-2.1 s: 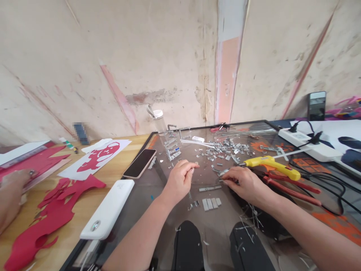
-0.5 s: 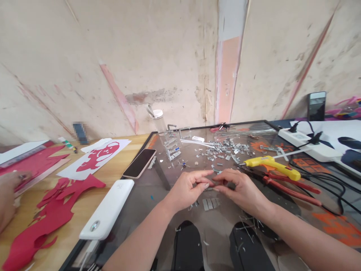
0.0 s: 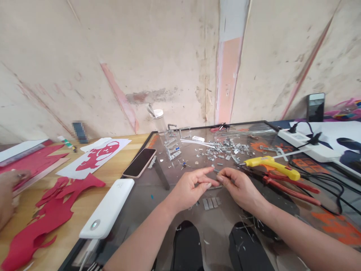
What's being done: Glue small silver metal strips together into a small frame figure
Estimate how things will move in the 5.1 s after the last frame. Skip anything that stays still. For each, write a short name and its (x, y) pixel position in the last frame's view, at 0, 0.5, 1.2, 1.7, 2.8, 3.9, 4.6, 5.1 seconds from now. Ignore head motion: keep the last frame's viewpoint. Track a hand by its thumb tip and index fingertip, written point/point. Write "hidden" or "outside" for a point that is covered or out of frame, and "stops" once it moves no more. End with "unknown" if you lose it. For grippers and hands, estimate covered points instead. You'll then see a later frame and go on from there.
left hand: (209, 184)/(217, 173) (208, 182)/(216, 177) (210, 186)/(214, 169) (204, 186)/(205, 183) (202, 191)/(202, 190) stops
right hand: (219, 176)/(221, 185) (218, 181)/(217, 186) (223, 172)/(224, 181) (227, 181)/(223, 182) (223, 186)/(220, 188) stops

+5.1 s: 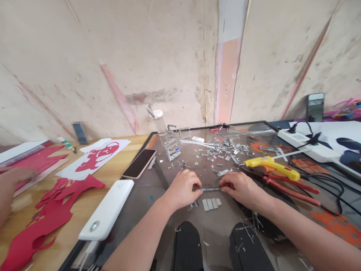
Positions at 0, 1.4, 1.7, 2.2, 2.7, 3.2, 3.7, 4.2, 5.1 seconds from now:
left hand: (200, 191)/(201, 192) (199, 190)/(201, 191) (200, 189)/(201, 190) (181, 176)/(182, 179) (186, 183)/(188, 183) (189, 184)/(192, 182) (186, 184)/(187, 186) (188, 184)/(189, 183) (190, 184)/(190, 186)
right hand: (225, 187)/(222, 190) (222, 188)/(221, 191) (222, 188)/(220, 191) (221, 188)/(218, 187) (218, 189)/(214, 187) (220, 188)/(219, 191) (220, 189)/(221, 189) (220, 188)/(219, 189) (219, 186)/(219, 189)

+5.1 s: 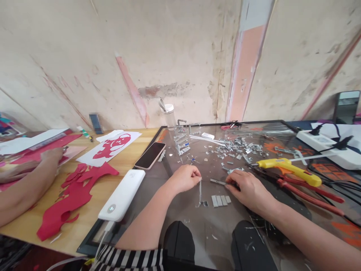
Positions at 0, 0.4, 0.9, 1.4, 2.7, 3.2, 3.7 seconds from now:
segmented silver metal strip: (220, 183) (219, 182) (222, 180) (222, 181) (223, 181) (218, 179) (210, 176)
left hand: (199, 179)/(199, 181) (200, 177)/(199, 181) (202, 176)/(199, 181) (203, 179)/(200, 181) (201, 182)/(196, 186) (198, 179)/(196, 181) (196, 173)/(200, 173)
right hand: (229, 184)/(229, 186) (228, 183)/(226, 184) (230, 182)/(229, 183) (228, 182)/(228, 184) (229, 183)/(227, 183) (224, 179)/(219, 180) (217, 174)/(211, 175)

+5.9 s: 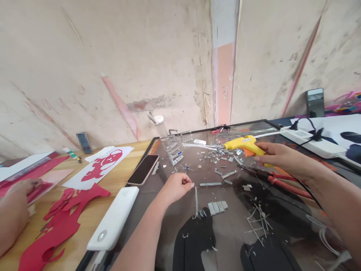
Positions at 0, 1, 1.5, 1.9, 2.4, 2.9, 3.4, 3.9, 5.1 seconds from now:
yellow hot glue gun: hidden (223, 169) (221, 172) (220, 172) (221, 172) (220, 172) (218, 176) stops
left hand: (193, 184)/(192, 188) (192, 181)/(200, 180) (191, 181)/(199, 180) (190, 182)/(196, 180) (195, 187)/(192, 191) (190, 196)/(190, 200) (195, 198)/(192, 199) stops

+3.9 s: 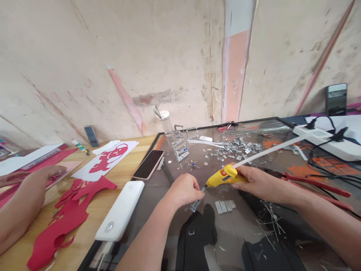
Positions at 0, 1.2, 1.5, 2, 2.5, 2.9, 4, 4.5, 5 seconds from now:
yellow hot glue gun: (226, 175) (228, 174) (228, 173) (231, 170) (228, 172) (228, 173) hidden hidden hidden
thin silver metal strip: (198, 200) (199, 198) (199, 198) (199, 197) (200, 197) (200, 196) (200, 197) (200, 192) (200, 189)
left hand: (201, 196)/(198, 198) (200, 196)/(199, 197) (200, 195)/(199, 198) (201, 194)/(199, 197) (201, 194)/(199, 196) (201, 194)/(199, 196) (201, 196)/(200, 198) (197, 190)/(197, 193) (198, 189)/(197, 191)
right hand: (232, 184)/(226, 178) (236, 184)/(228, 178) (235, 183)/(227, 177) (237, 179)/(229, 172) (235, 180)/(231, 177) (235, 180)/(232, 177) unknown

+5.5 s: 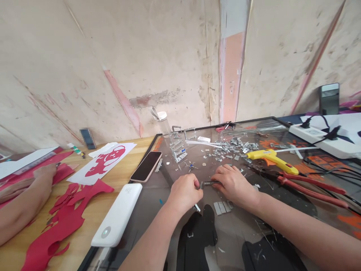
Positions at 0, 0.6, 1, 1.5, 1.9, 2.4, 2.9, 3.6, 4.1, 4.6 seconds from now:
yellow hot glue gun: (271, 157) (271, 157) (271, 157) (268, 155) (259, 150) (246, 150) (242, 158) (242, 159) (261, 138) hidden
segmented silver metal strip: (212, 183) (220, 175) (215, 174) (216, 184) (217, 189) (210, 183) (208, 183) (209, 183) (213, 185) (216, 183)
thin silver metal strip: (198, 197) (197, 194) (206, 183) hidden hidden hidden hidden hidden hidden hidden
left hand: (197, 192)/(198, 189) (198, 188)/(197, 188) (218, 177)/(217, 174) (211, 174)/(210, 172) (215, 180)/(213, 178) (208, 175)/(207, 174) (208, 174)/(206, 174) (209, 175)/(206, 175) (210, 177)/(210, 176) (211, 178)/(209, 174)
right hand: (215, 183)/(213, 182) (222, 176)/(220, 178) (216, 176)/(218, 175) (267, 155)/(271, 156) (263, 161)/(269, 161) (247, 161)/(239, 158) (247, 171)/(233, 163) (246, 173)/(235, 166) (263, 144)/(259, 147) unknown

